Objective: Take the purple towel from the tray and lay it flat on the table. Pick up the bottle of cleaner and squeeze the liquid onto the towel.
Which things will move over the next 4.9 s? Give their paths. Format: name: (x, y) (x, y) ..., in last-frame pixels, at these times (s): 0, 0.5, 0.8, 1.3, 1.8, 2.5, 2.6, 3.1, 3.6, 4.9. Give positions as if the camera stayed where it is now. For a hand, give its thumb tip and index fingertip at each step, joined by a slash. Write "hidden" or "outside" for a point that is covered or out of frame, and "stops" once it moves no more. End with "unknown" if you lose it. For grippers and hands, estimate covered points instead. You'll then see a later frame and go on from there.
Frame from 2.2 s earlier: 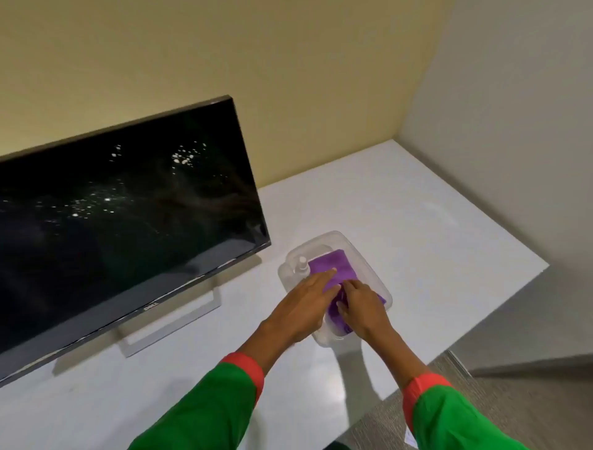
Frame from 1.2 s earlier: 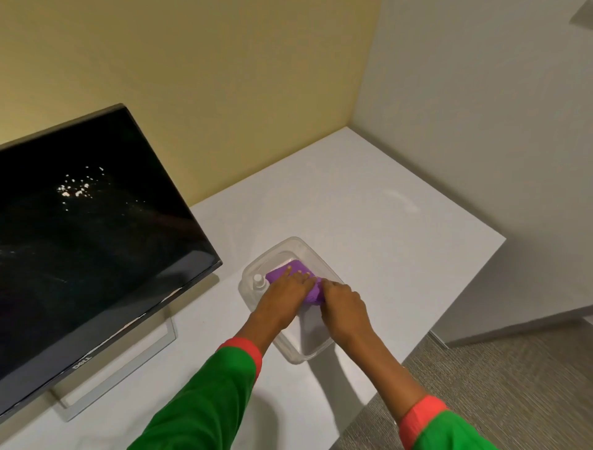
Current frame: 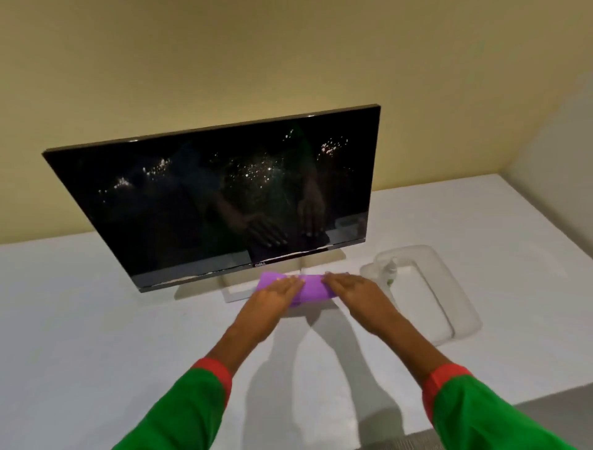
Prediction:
purple towel: (301, 288) (301, 332) (301, 335) (307, 338) stops
small white cleaner bottle: (387, 273) (387, 273) (387, 273) (387, 273) (403, 261) (342, 323) (334, 321) (335, 335) (346, 336) (305, 329)
small clear bottle cap: (392, 264) (392, 264) (392, 264) (392, 264) (415, 249) (320, 283) (313, 289) (261, 297) (295, 296) (265, 328)
left hand: (285, 300)/(303, 276) (305, 361)/(288, 320) (306, 369)/(286, 328) (313, 336)/(290, 299) (311, 303)/(300, 281) (315, 278)/(324, 275) (311, 284)/(317, 281) (268, 283)/(268, 291) (302, 293)/(299, 291) (261, 321)/(256, 315)
right hand: (346, 308)/(327, 285) (308, 361)/(313, 322) (305, 361)/(313, 335) (397, 291)/(401, 271) (399, 267)/(406, 256) (329, 307)/(320, 324) (317, 317)/(319, 324) (320, 343)/(327, 337) (339, 311)/(318, 312) (288, 334)/(292, 306)

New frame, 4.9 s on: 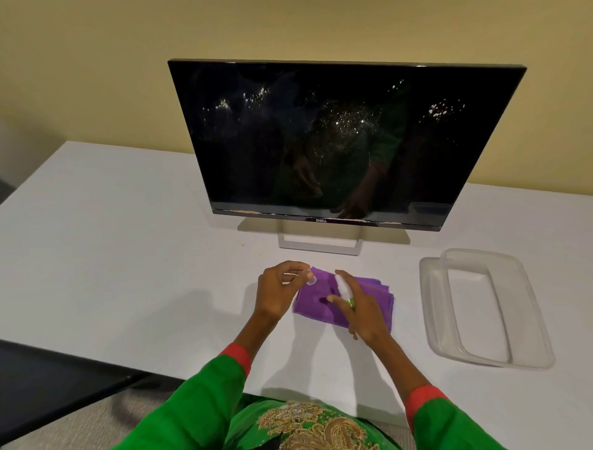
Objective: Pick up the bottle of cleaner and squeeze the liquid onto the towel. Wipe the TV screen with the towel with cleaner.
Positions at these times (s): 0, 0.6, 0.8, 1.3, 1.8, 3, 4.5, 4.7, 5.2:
purple towel: (339, 300) (339, 300) (339, 300) (339, 300) (339, 300) (339, 300) (274, 132) (228, 109) (224, 124)
small white cleaner bottle: (347, 294) (330, 296) (330, 300) (419, 288) (430, 309) hidden hidden hidden hidden
small clear bottle cap: (310, 278) (317, 279) (318, 280) (376, 289) (407, 296) hidden (395, 295) stops
left hand: (309, 270)/(305, 264) (317, 273)/(316, 265) (318, 273)/(313, 269) (381, 298)/(381, 286) (402, 296)/(411, 285) (326, 279)/(330, 264) (161, 79)/(162, 43) (159, 85)/(167, 50) (156, 86)/(166, 48)
right hand: (330, 293)/(341, 270) (320, 304)/(323, 278) (319, 304)/(324, 281) (401, 286)/(431, 254) (404, 312)/(447, 273) (376, 266)/(382, 246) (262, 151)/(282, 130) (240, 131)/(235, 95) (224, 147)/(208, 109)

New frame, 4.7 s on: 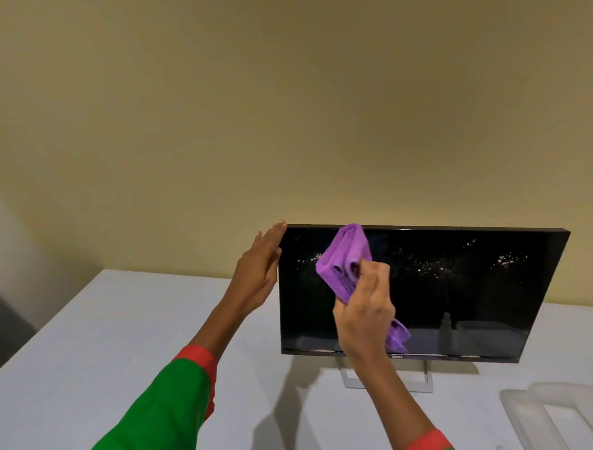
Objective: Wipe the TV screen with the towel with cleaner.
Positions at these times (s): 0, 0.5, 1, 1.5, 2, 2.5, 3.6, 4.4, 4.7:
purple towel: (352, 274) (323, 275) (318, 296) (341, 284) (330, 253) (320, 289) (394, 261) (420, 266) (454, 289)
left hand: (275, 248)/(285, 221) (271, 248)/(284, 220) (259, 251)/(276, 212) (261, 252)/(276, 215) (261, 248)/(275, 214) (269, 245)/(279, 217) (320, 242)/(309, 222) (352, 245)/(343, 223) (352, 244)/(347, 222)
right hand: (348, 285)/(359, 262) (314, 292)/(302, 260) (312, 311)/(291, 284) (338, 304)/(326, 271) (327, 267)/(316, 234) (309, 308)/(298, 275) (383, 281)/(378, 242) (405, 291)/(406, 250) (433, 310)/(447, 276)

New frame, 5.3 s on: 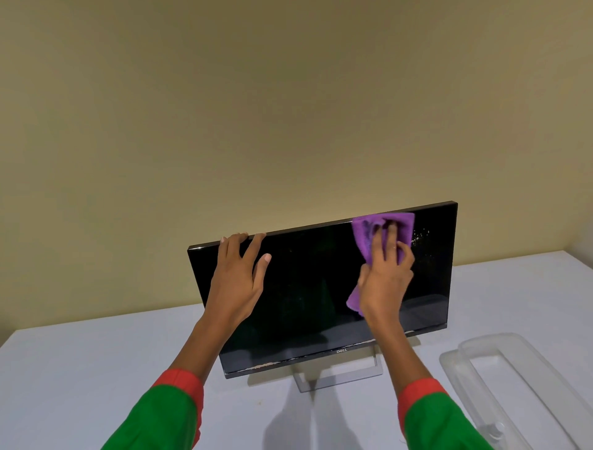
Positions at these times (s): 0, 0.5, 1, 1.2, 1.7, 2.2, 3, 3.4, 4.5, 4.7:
purple towel: (381, 255) (378, 284) (422, 262) (407, 287) (436, 251) (399, 288) (397, 309) (404, 280) (334, 324) (317, 303)
left hand: (264, 255)/(258, 234) (266, 256)/(259, 232) (297, 253)/(287, 226) (315, 252)/(311, 221) (321, 250)/(319, 219) (319, 251)/(319, 220) (305, 254)/(312, 222) (277, 259)/(279, 231) (205, 270)/(210, 242) (199, 271)/(205, 242)
right hand: (373, 269)/(382, 236) (361, 294)/(373, 265) (406, 272)/(426, 245) (388, 294)/(405, 270) (419, 257)/(438, 229) (385, 291)/(404, 262) (376, 310)/(403, 283) (389, 287)/(410, 260) (317, 346)/(334, 307) (304, 337)/(305, 288)

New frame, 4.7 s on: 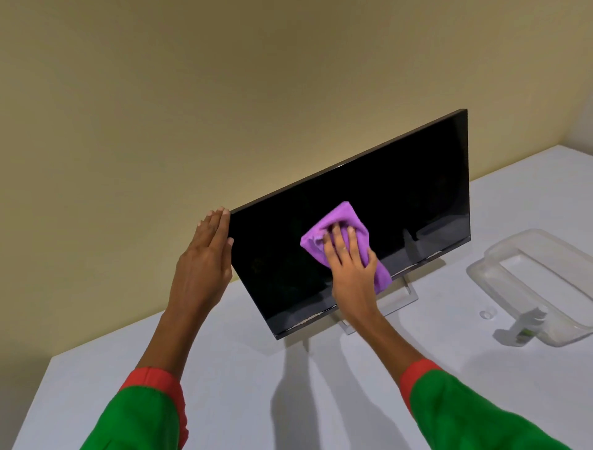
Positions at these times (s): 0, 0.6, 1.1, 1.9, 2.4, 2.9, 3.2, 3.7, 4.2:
purple towel: (347, 247) (332, 284) (363, 258) (328, 305) (317, 259) (297, 294) (328, 245) (288, 283) (321, 219)
right hand: (342, 282)/(332, 235) (330, 310)/(312, 274) (352, 292)/(353, 248) (331, 325)/(300, 298) (319, 273)/(299, 247) (294, 301)/(272, 278) (331, 275)/(316, 232) (275, 297)/(253, 272) (322, 243)/(306, 205)

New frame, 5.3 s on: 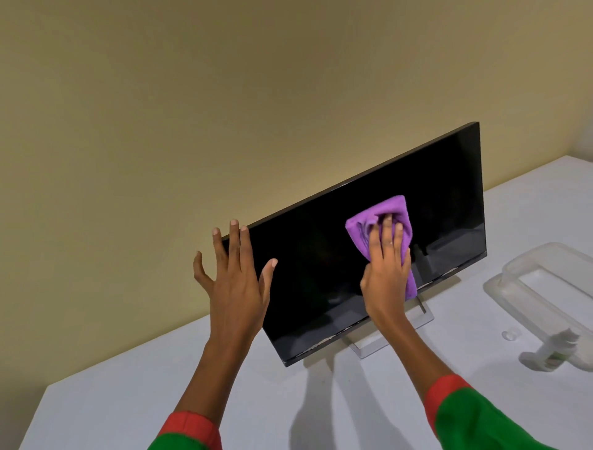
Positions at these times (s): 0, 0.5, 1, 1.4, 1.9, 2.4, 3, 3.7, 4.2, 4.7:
purple towel: (385, 241) (360, 250) (422, 248) (393, 215) (449, 237) (442, 184) (449, 277) (459, 265) (407, 240) (407, 296)
left hand: (271, 256)/(245, 228) (312, 224)/(297, 201) (334, 214)/(324, 187) (356, 199)/(350, 178) (371, 192)/(370, 169) (371, 186)/(373, 168) (371, 190)/(373, 169) (372, 190)/(377, 168) (372, 193)/(375, 169) (370, 196)/(377, 169)
right hand: (376, 268)/(381, 226) (352, 283)/(348, 236) (406, 262)/(426, 226) (382, 239)/(390, 190) (432, 243)/(462, 214) (433, 201)/(446, 158) (434, 275)/(466, 254) (449, 261)/(481, 245) (391, 251)/(422, 213) (395, 295)/(432, 276)

